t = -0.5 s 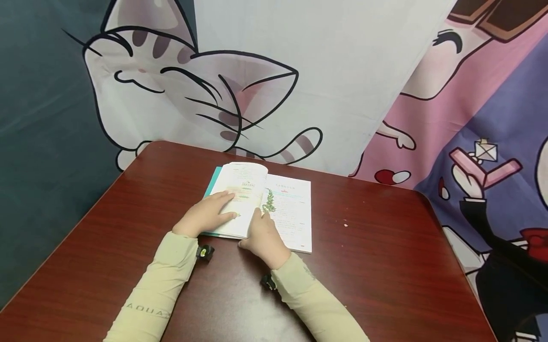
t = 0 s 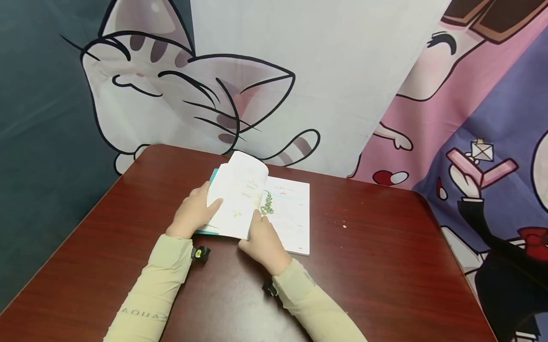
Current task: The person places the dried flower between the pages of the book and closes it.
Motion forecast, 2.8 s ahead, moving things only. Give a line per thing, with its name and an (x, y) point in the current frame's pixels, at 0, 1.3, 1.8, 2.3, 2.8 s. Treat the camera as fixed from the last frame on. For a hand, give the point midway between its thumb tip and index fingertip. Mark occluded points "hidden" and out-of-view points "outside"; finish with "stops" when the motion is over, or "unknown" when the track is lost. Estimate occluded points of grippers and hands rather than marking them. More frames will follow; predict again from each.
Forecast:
illustrated paperback book: (256, 205) (271, 207) (276, 208) (281, 208) hidden
left hand: (212, 192) (247, 188) (266, 206) (276, 217) unknown
right hand: (247, 231) (248, 210) (272, 191) (298, 195) unknown

